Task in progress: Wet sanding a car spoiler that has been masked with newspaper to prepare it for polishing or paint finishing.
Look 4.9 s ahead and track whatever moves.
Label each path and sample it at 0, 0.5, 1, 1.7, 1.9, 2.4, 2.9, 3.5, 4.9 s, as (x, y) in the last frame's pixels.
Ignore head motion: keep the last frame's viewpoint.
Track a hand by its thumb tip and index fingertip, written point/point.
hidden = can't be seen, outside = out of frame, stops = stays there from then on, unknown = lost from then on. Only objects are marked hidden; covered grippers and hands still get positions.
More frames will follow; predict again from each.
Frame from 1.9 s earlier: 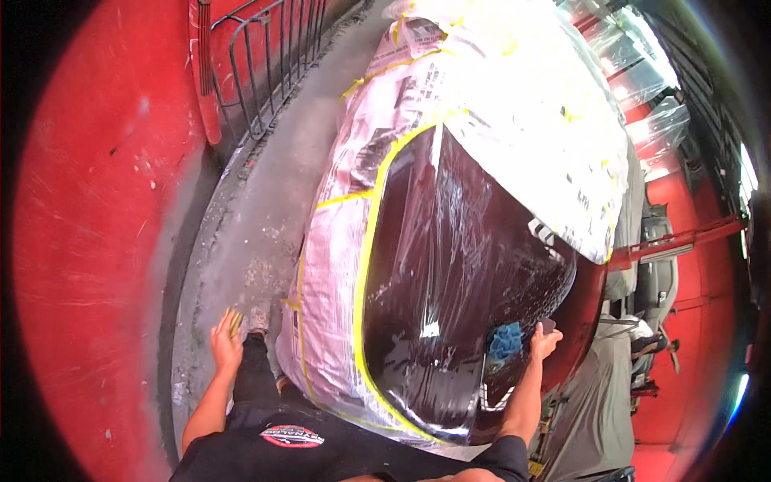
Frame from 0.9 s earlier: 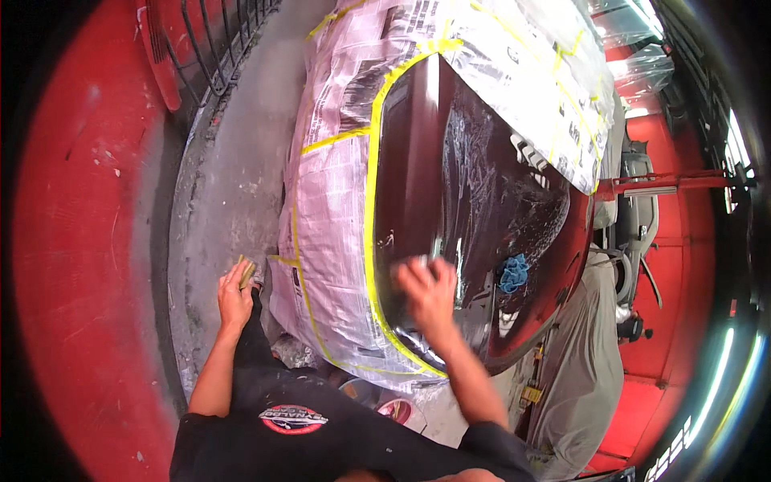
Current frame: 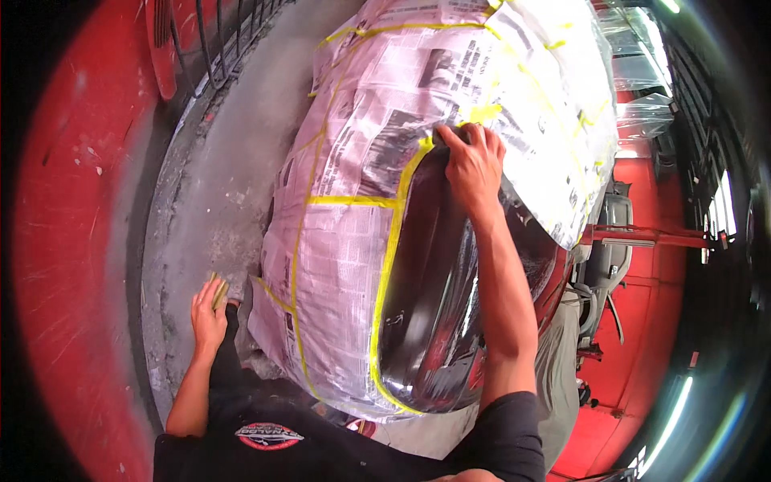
yellow sanding block with sandpaper: (219, 293) (238, 284) (384, 237) (465, 132) (446, 179) (456, 145) (458, 149) (457, 141) (462, 210)
dark rectangular rubber squeegee: (453, 135) (399, 263) (486, 284) (502, 254) stops
left hand: (219, 299)/(215, 277) (241, 288)/(238, 266) (376, 244)/(392, 218) (442, 142)/(469, 126) (429, 181)/(456, 161) (437, 158)/(458, 142) (438, 167)/(457, 142) (442, 158)/(456, 137) (451, 199)/(475, 191)
right hand: (456, 151)/(443, 128) (396, 277)/(386, 256) (480, 297)/(488, 281) (496, 263)/(511, 249) stops

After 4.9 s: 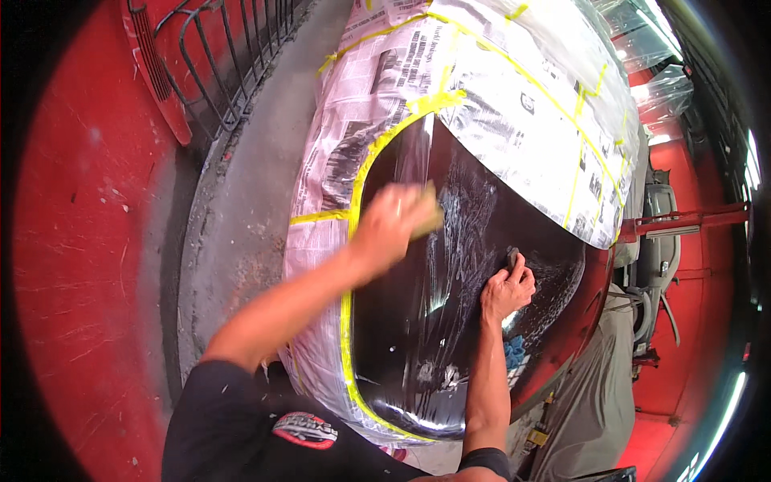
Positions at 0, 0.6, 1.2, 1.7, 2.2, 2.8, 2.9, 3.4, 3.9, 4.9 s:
yellow sanding block with sandpaper: (426, 212) (408, 139) (407, 190) (391, 249) (381, 199) (370, 266) (340, 289) (259, 295) (260, 295) (253, 263)
dark rectangular rubber squeegee: (512, 258) (505, 253) (513, 253) (522, 258) (519, 257) (516, 254) (487, 223) (387, 199) (377, 377) (414, 380)
left hand: (412, 201)/(437, 188) (400, 168)/(423, 156) (387, 207)/(407, 186) (383, 244)/(389, 220) (383, 213)/(387, 191) (366, 276)/(371, 253) (336, 301)/(335, 277) (261, 304)/(252, 281) (261, 304)/(254, 282) (253, 272)/(251, 250)
right hand: (506, 270)/(521, 253) (498, 267)/(514, 250) (506, 264)/(520, 247) (514, 266)/(526, 249) (513, 268)/(524, 250) (509, 258)/(519, 240) (479, 228)/(480, 202) (394, 211)/(373, 191) (379, 389)/(358, 364) (410, 393)/(400, 369)

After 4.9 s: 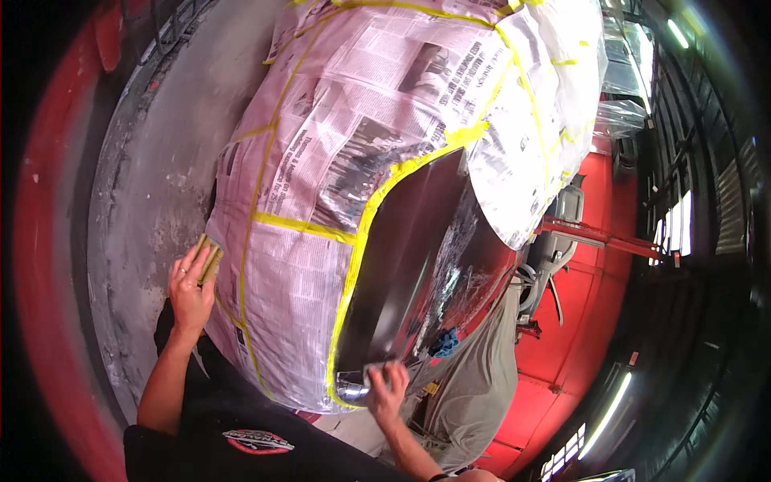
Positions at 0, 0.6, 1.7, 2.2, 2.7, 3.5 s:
yellow sanding block with sandpaper: (207, 260) (182, 289) (182, 306) (212, 384) (283, 426) (310, 427)
dark rectangular rubber squeegee: (376, 370) (468, 152) (393, 233) (353, 390) (407, 378) (400, 390)
left hand: (207, 270)/(205, 245) (187, 296)/(182, 271) (189, 309)/(182, 287) (215, 387)/(209, 373) (284, 429)/(285, 414) (311, 430)/(310, 414)
right hand: (373, 381)/(368, 365) (464, 163)/(471, 147) (387, 244)/(376, 224) (348, 397)/(340, 390) (401, 380)/(419, 373) (300, 438)/(311, 439)

